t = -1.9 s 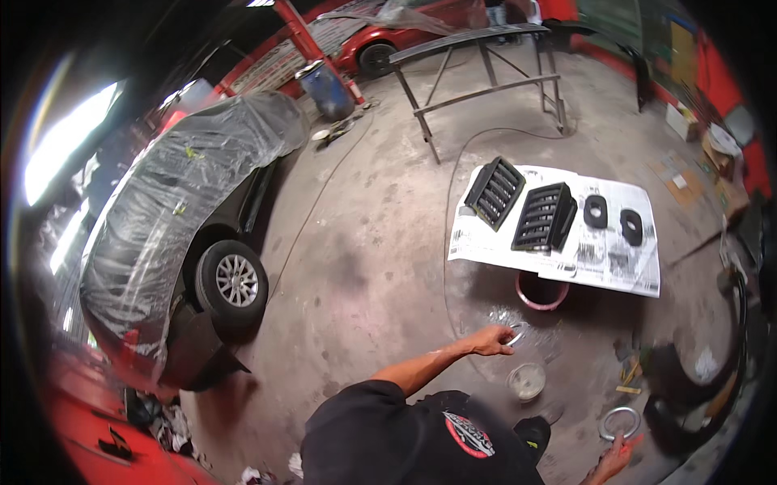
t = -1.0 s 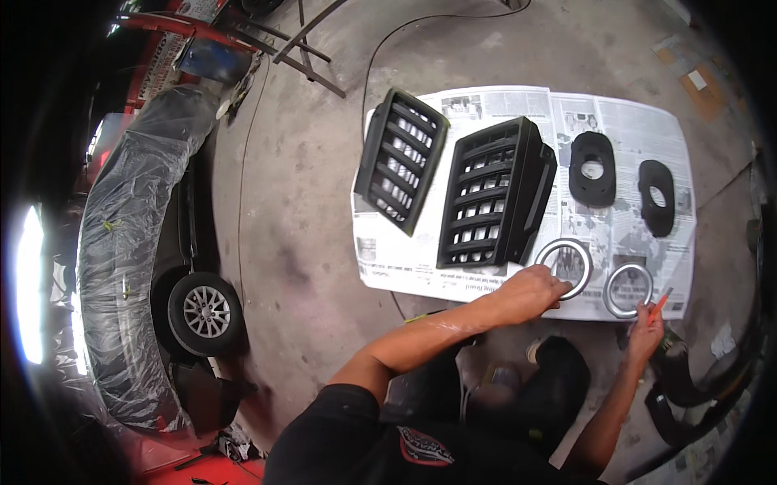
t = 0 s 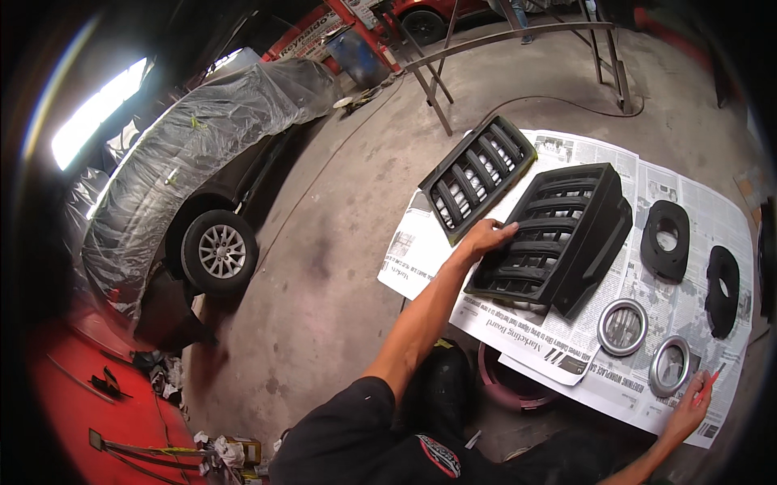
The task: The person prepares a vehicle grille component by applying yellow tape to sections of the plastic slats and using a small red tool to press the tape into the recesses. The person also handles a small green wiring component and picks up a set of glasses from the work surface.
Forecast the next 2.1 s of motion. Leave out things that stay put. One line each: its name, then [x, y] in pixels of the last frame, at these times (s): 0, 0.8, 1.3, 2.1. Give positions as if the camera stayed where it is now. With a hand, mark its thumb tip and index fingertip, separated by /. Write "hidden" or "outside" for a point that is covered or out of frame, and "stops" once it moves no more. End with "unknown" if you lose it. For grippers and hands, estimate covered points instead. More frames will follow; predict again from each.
large black slatted grille: [552, 238] [489, 315] [474, 409] [427, 416]
orange-red utility knife: [709, 383] [620, 443] [579, 441] hidden
left hand: [516, 227]/[504, 233] [379, 319]/[428, 318] [399, 425]/[431, 397] [303, 380]/[283, 341]
right hand: [699, 377]/[707, 372] [620, 438]/[615, 405] [561, 436]/[569, 419] unknown

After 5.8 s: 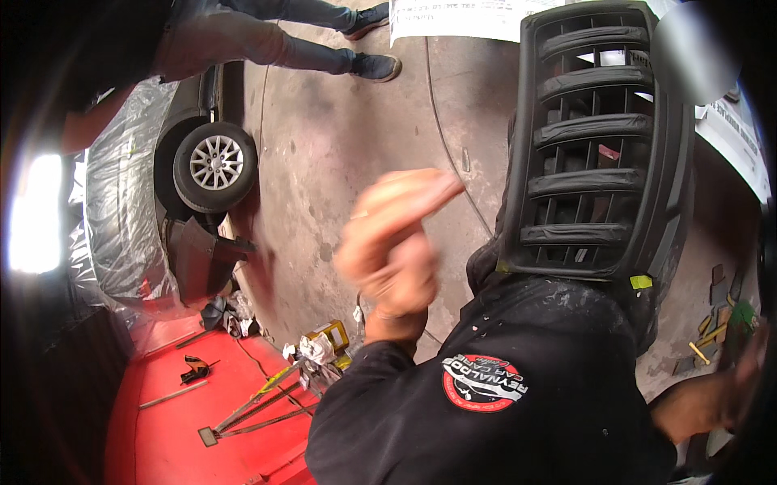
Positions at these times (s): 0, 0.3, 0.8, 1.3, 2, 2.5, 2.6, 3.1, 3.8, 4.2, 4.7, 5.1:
large black slatted grille: [595, 145] [595, 145] [586, 155] [638, 153] [642, 132] [636, 116] [639, 120] [653, 124] [643, 131] [651, 126] [636, 123] [620, 108]
orange-red utility knife: hidden [701, 279] [702, 265] [693, 232] [697, 221] [688, 215] [689, 216] [689, 240] [700, 187] [695, 186] [696, 190] [708, 198]
left hand: [450, 227]/[448, 197] [487, 198]/[480, 181] [502, 211]/[499, 191] [595, 236]/[616, 224] [603, 233]/[615, 229] [600, 239]/[608, 228] [595, 239]/[608, 229] [594, 240]/[608, 230] [585, 223]/[606, 212] [571, 226]/[616, 210] [591, 236]/[606, 223] [595, 226]/[608, 210]

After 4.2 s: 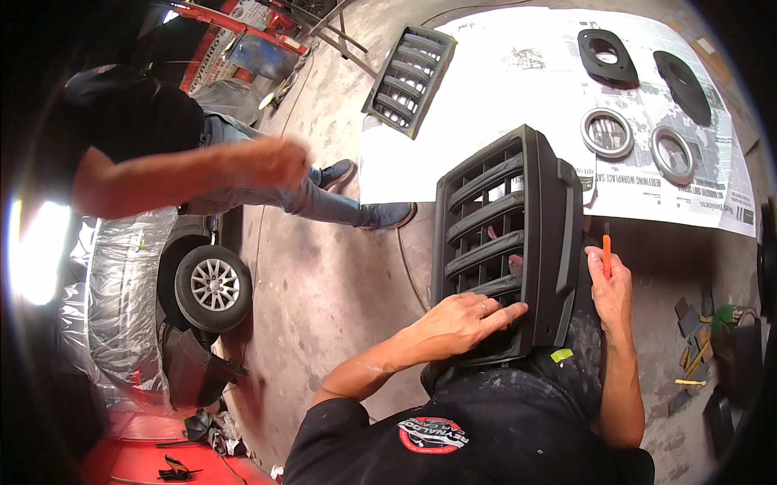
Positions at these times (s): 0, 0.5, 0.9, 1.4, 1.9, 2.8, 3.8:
large black slatted grille: [510, 242] [507, 245] [502, 238] [497, 243] [498, 234] [500, 233] [482, 244]
orange-red utility knife: [606, 253] [607, 257] [616, 257] [553, 316] [558, 308] [629, 63] [583, 281]
left hand: [487, 331]/[518, 308] [503, 334]/[516, 320] [508, 325]/[516, 310] [506, 316]/[515, 305] [501, 322]/[517, 308] stops
right hand: [592, 253]/[588, 257] [591, 256]/[589, 254] [594, 254]/[598, 248] [532, 318]/[555, 284] [535, 316]/[559, 283] [635, 79]/[625, 57] [561, 274]/[559, 256]

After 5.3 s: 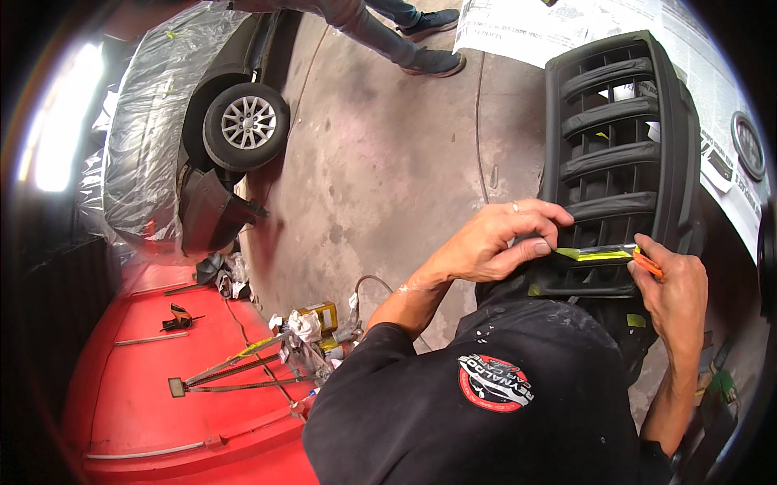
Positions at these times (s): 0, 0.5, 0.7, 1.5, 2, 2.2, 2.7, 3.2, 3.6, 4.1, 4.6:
large black slatted grille: [617, 164] [611, 166] [614, 166] [617, 164] [645, 162] [636, 154] [623, 166] [633, 149] [622, 143] [624, 150] hidden
orange-red utility knife: [647, 263] [645, 264] [648, 265] [639, 270] [671, 306] [708, 325] [717, 285] [702, 271] hidden hidden hidden
paint-covered yellow tape strip: [571, 253] [559, 255] [556, 251] [572, 176] hidden hidden hidden hidden hidden hidden hidden
paint-covered yellow tape strip: hidden hidden hidden hidden [649, 251] [667, 258] [688, 279] [691, 260] hidden hidden hidden
left hand: [545, 248]/[549, 244] [549, 216]/[551, 219] [548, 201]/[553, 203] [543, 223]/[544, 160] [613, 239]/[620, 225] [617, 241]/[626, 205] [587, 228]/[595, 201] [606, 231]/[614, 205] [622, 240]/[629, 219] [624, 231]/[626, 207] unknown
right hand: [637, 267]/[642, 236] [634, 267]/[638, 237] [637, 268]/[641, 239] [624, 259]/[637, 225] [642, 262]/[650, 239] [700, 267]/[699, 243] [705, 279]/[697, 273] [692, 261]/[696, 244] [690, 260]/[691, 255] [693, 250]/[702, 247] [741, 257]/[735, 242]

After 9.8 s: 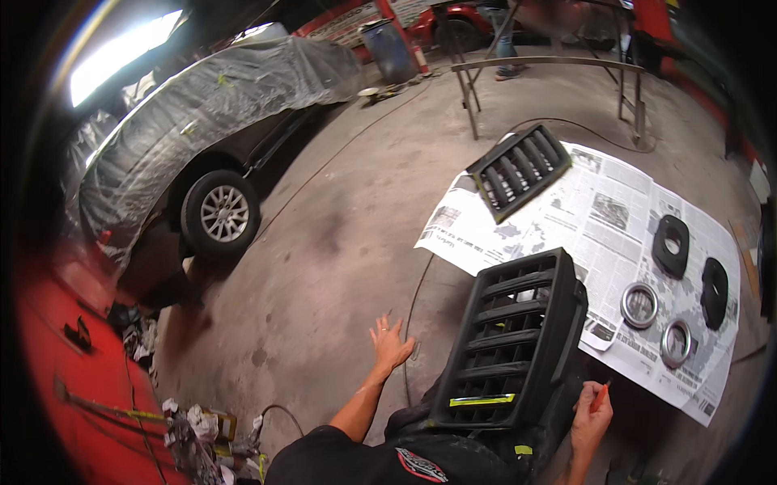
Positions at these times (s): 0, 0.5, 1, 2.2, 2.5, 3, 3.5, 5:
orange-red utility knife: [600, 396] [600, 398] [607, 409] [537, 407] [542, 408] [547, 407] [544, 410] [534, 446]
yellow masking tape strip: [482, 400] [482, 400] [482, 400] [481, 404] [450, 405] [418, 373] [397, 352] hidden
left hand: [411, 333]/[399, 322] [388, 341]/[385, 329] [434, 332]/[433, 334] [465, 409]/[469, 406] [429, 407]/[429, 405] [355, 334]/[361, 327] [390, 347]/[384, 333] [454, 333]/[462, 316]
right hand: [589, 385]/[584, 386] [592, 388]/[586, 392] [595, 396]/[589, 395] [514, 416]/[554, 374] [518, 416]/[553, 375] [524, 417]/[554, 376] [520, 416]/[553, 379] [527, 449]/[538, 452]

